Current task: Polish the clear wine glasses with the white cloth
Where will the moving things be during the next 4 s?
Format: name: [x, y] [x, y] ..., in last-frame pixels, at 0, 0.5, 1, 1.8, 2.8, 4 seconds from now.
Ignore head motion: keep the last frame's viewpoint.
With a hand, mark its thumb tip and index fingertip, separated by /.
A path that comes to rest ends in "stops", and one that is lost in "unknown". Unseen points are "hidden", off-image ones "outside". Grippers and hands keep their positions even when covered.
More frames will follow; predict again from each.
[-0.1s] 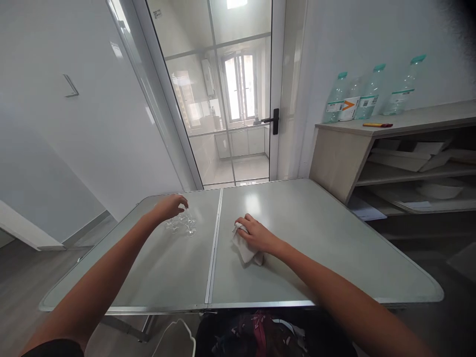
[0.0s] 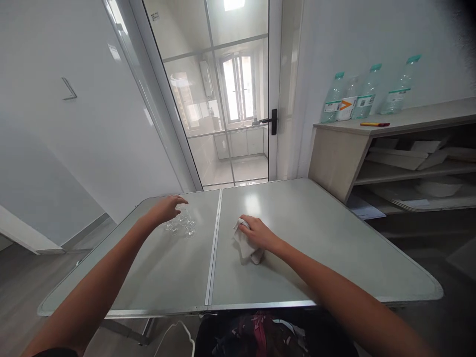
white cloth: [249, 247] [248, 231] [248, 228] [241, 231] [245, 233] [262, 216]
left hand: [179, 211]/[186, 206] [245, 221]/[244, 224] [230, 209]/[235, 216] [240, 220]/[239, 210] [229, 222]/[233, 223] [199, 211]/[187, 205]
right hand: [240, 223]/[241, 227] [247, 208]/[243, 212] [252, 206]/[253, 214] [250, 226]/[247, 219] [251, 220]/[261, 224] [264, 202]/[267, 203]

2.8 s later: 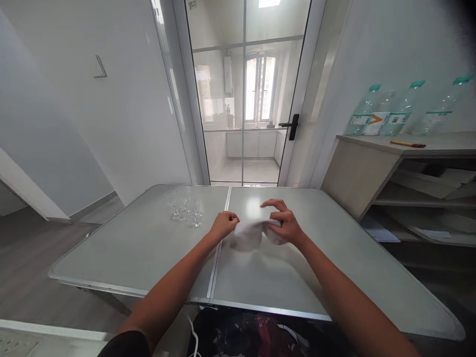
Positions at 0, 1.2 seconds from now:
white cloth: [254, 234] [273, 220]
left hand: [239, 220]/[242, 222] [211, 204]/[199, 196]
right hand: [263, 222]/[272, 228] [278, 206]/[280, 208]

